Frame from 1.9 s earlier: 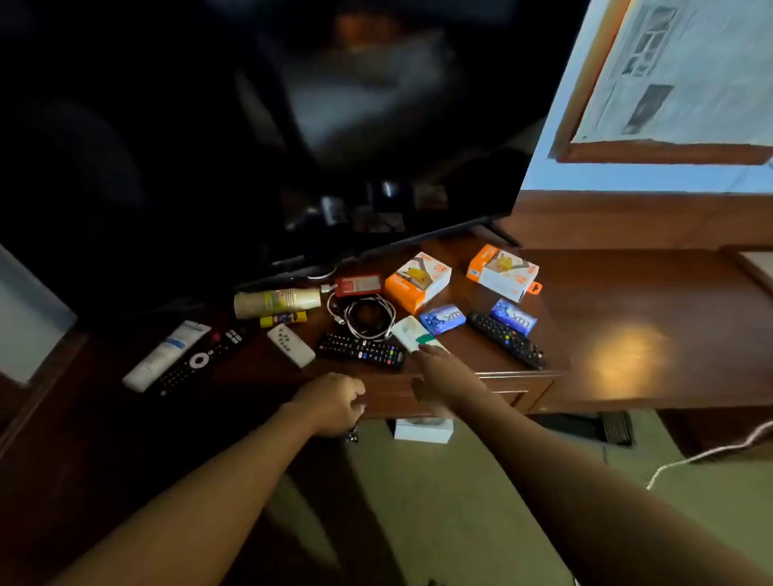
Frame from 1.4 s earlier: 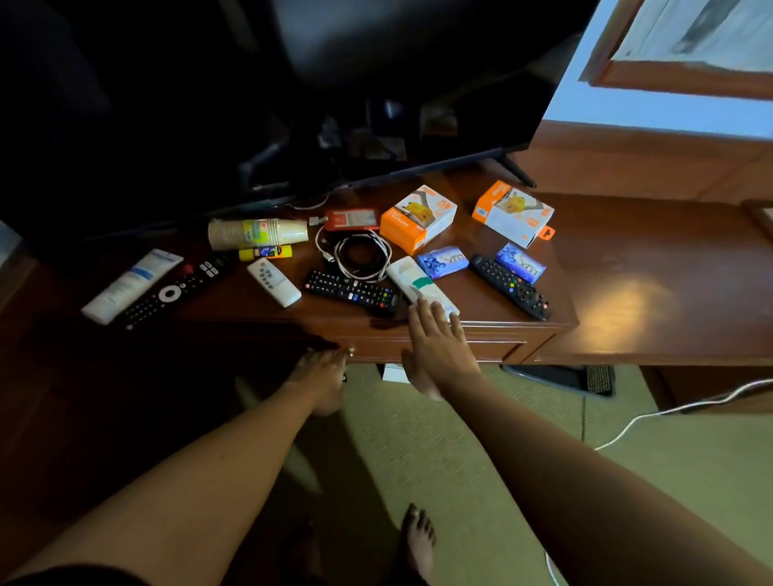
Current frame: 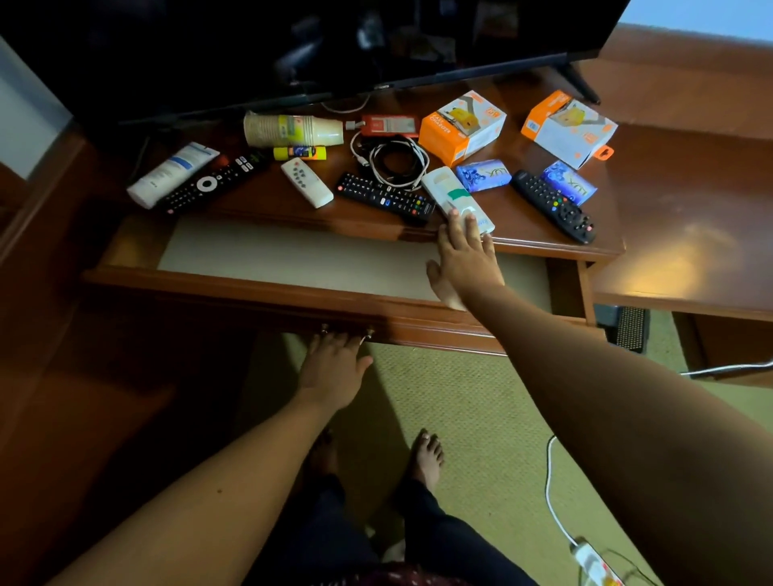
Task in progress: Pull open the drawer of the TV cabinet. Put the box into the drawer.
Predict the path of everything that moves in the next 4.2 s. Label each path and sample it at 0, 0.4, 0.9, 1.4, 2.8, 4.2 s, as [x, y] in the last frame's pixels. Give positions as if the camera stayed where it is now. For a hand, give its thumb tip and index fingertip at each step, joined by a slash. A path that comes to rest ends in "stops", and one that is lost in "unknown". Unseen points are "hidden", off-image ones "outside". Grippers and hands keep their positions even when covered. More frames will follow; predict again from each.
wide wooden drawer: [338, 280] [332, 292] [331, 301] [329, 303] [320, 306] [320, 306]
orange and white charger box: [463, 127] [463, 127] [463, 127] [463, 127] [472, 110] [480, 113]
orange and white charger box: [570, 129] [570, 129] [570, 129] [570, 129] [578, 114] [549, 129]
left hand: [369, 354]/[357, 335] [369, 390]/[358, 368] [368, 408]/[355, 385] [366, 417]/[355, 392] [499, 130]/[489, 115] [498, 129]/[486, 86]
right hand: [430, 260]/[445, 223] [431, 261]/[447, 223] [433, 261]/[447, 223] [430, 258]/[444, 224] [549, 132]/[558, 111] [560, 88]/[585, 79]

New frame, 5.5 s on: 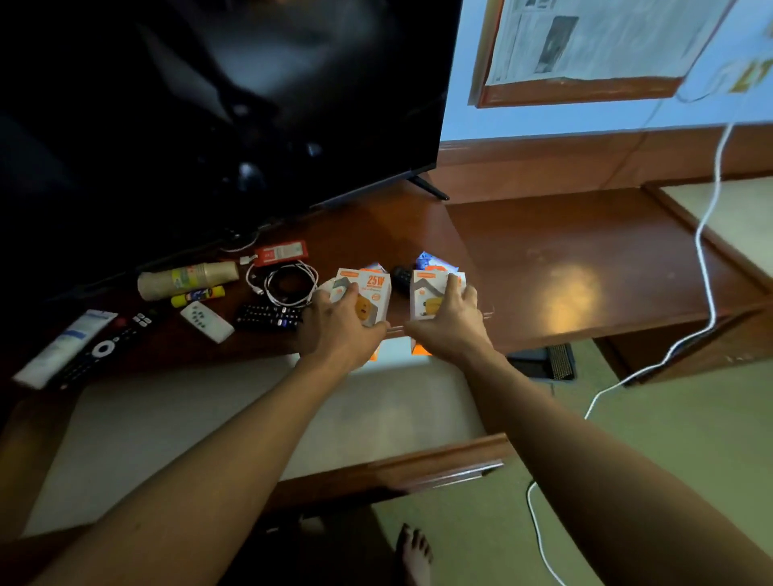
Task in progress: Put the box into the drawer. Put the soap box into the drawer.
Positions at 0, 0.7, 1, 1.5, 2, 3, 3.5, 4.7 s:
orange and white charger box: [360, 308] [388, 392] [392, 399] [415, 412] [422, 412] [415, 410] stops
orange and white charger box: [435, 304] [447, 378] [445, 393] [450, 406] [457, 407] [463, 402] stops
blue Lux soap bar: [374, 268] [374, 268] [374, 268] [374, 268] [374, 268] [366, 268] [374, 274] [348, 408]
blue Lux soap bar: [436, 263] [436, 263] [436, 263] [436, 263] [436, 263] [430, 261] [424, 262] [380, 404]
left hand: [387, 320]/[352, 283] [414, 407]/[383, 368] [418, 414]/[383, 380] [410, 422]/[392, 376] [421, 422]/[402, 374] [394, 287]/[386, 270] [373, 283]/[374, 255] [363, 419]/[341, 395]
right hand: [402, 322]/[445, 282] [420, 399]/[454, 352] [426, 422]/[445, 370] [436, 402]/[437, 367] [450, 399]/[446, 372] [439, 271]/[437, 268] [436, 269]/[431, 253] [372, 411]/[382, 379]

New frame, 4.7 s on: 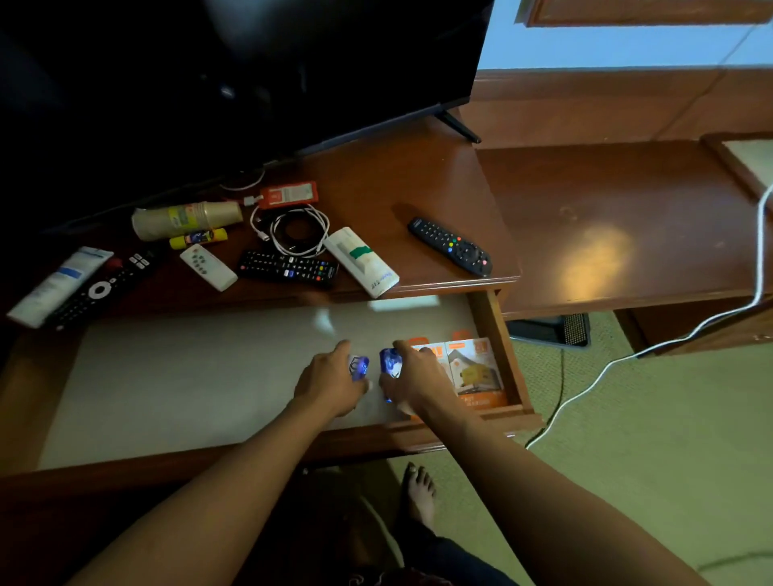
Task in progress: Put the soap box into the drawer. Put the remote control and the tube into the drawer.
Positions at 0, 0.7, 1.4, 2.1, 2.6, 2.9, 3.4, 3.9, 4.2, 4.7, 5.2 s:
blue Lux soap bar: [358, 369] [342, 396] [361, 358] [385, 359] [385, 358] [385, 358] [387, 355] stops
blue Lux soap bar: [391, 366] [381, 401] [390, 405] stops
white razor kit packet with green band: [362, 261] [362, 261] [362, 261] [362, 261] [362, 261] [362, 261] [362, 261] [365, 258] [374, 256] [387, 243] [403, 229]
rounded black remote with colored buttons: [449, 245] [449, 245] [449, 245] [449, 245] [449, 245] [449, 245] [449, 245] [448, 241] [458, 235] [467, 226] [459, 219]
left hand: [372, 381]/[350, 354] [332, 390]/[334, 387] [354, 347]/[349, 346] [380, 355]/[369, 335] [384, 383]/[382, 359] [386, 379]/[386, 360] [381, 360]/[377, 346] [370, 286]/[397, 251] [386, 282]/[400, 251] [417, 260]/[404, 223] [414, 241]/[394, 207]
right hand: [383, 375]/[395, 341] [377, 398]/[386, 376] [412, 366]/[412, 340] [411, 367]/[413, 342] [414, 371]/[414, 345] [414, 370]/[414, 343] [413, 355]/[414, 331] [444, 268]/[449, 235] [474, 255]/[454, 227] [442, 221]/[455, 227] [452, 234]/[472, 208]

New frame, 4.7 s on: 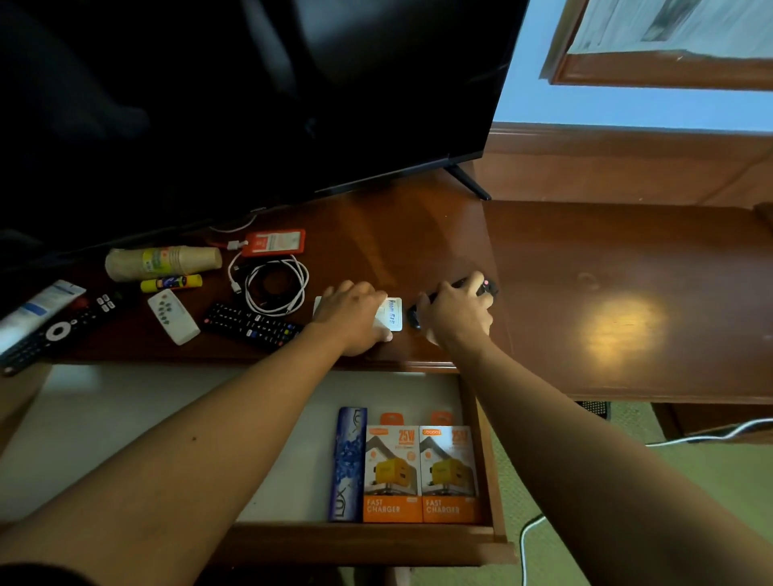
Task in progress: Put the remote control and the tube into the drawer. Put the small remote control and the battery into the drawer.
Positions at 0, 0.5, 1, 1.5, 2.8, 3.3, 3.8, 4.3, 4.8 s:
white razor kit packet with green band: [360, 313] [378, 301] [315, 416] [245, 468] [258, 468] [266, 474] [261, 477] [179, 490] [179, 490]
rounded black remote with colored buttons: [453, 302] [443, 295] [378, 394] [301, 455] [308, 464] [307, 465] [305, 466] [256, 469] [256, 469]
left hand: [393, 334]/[386, 289] [391, 314]/[375, 272] [333, 417]/[323, 381] [278, 456]/[257, 432] [280, 456]/[273, 404] [286, 463]/[286, 411] [286, 466]/[283, 409] [211, 396]/[216, 378] [201, 323]/[157, 308]
right hand: [426, 294]/[443, 299] [435, 309]/[462, 280] [364, 415]/[396, 371] [292, 477]/[328, 436] [306, 443]/[312, 401] [308, 444]/[314, 402] [310, 447]/[315, 404] [266, 394]/[265, 379] [247, 348]/[259, 324]

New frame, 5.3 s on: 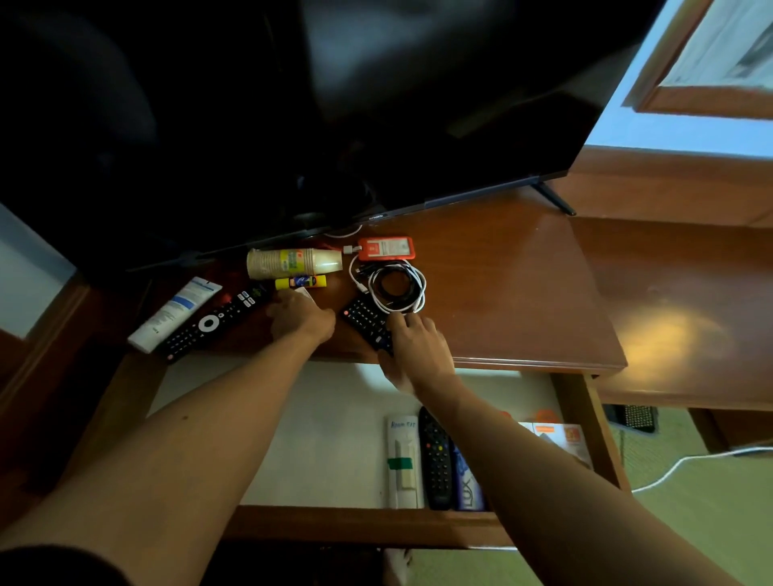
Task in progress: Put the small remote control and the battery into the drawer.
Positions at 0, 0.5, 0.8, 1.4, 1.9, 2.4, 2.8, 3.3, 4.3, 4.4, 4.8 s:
rectangular black remote: [378, 331] [355, 394] [361, 445] [366, 448] [363, 454] [358, 465] stops
small white remote: [303, 302] [306, 371] [318, 439] [347, 462] [340, 474] stops
yellow glue stick: [301, 282] [301, 282] [301, 282] [301, 282] [301, 282] [306, 340] [318, 428] [318, 472] [328, 474] [328, 475] [324, 479]
left hand: [328, 316]/[287, 301] [326, 387]/[301, 369] [334, 453]/[318, 429] [346, 465]/[344, 450] [330, 411]/[338, 406] [311, 347]/[320, 324] [324, 432]/[324, 405] [332, 462]/[326, 453] [331, 458]/[335, 445] [332, 457]/[333, 443] [322, 457]/[322, 438]
right hand: [386, 351]/[394, 327] [343, 414]/[370, 390] [352, 458]/[378, 446] [374, 460]/[382, 451] [379, 438]/[381, 434] [362, 387]/[367, 361] [370, 391]/[373, 340] [353, 385]/[373, 343] stops

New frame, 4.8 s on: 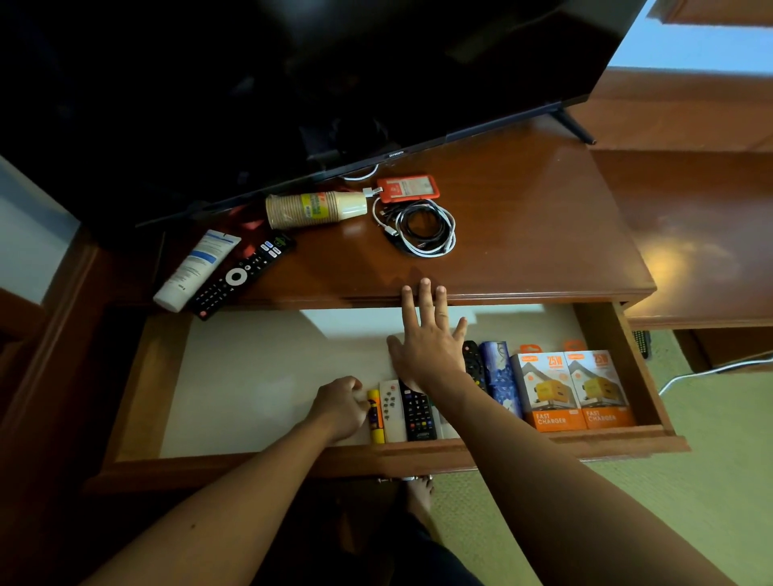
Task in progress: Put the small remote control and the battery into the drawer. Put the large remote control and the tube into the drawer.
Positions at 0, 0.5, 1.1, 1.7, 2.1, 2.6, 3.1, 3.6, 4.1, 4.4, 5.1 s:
white tube with blue label: [197, 269] [197, 269] [198, 264] [222, 303] [289, 366] [305, 376] [312, 382] [330, 403] [332, 403] [332, 402] [328, 395]
slim black remote with white ring: [237, 277] [237, 277] [256, 276] [297, 300] [351, 371] [347, 389] [352, 390] [356, 393] [357, 393] stops
left hand: [366, 400]/[360, 384] [218, 302]/[218, 283] [206, 278]/[192, 254] [241, 323]/[214, 302] [294, 393]/[274, 372] [321, 397]/[299, 374] [319, 384]/[309, 370] [338, 406]/[320, 357] [341, 406]/[319, 358] [341, 399]/[327, 369] [349, 218]/[348, 179]
right hand: [391, 332]/[410, 285] [264, 313]/[276, 297] [217, 296]/[240, 284] [285, 317]/[314, 280] [337, 382]/[363, 368] [342, 386]/[360, 376] [354, 375]/[367, 364] [356, 379]/[354, 335] [364, 383]/[358, 336] [364, 376]/[362, 341] [437, 220]/[453, 217]

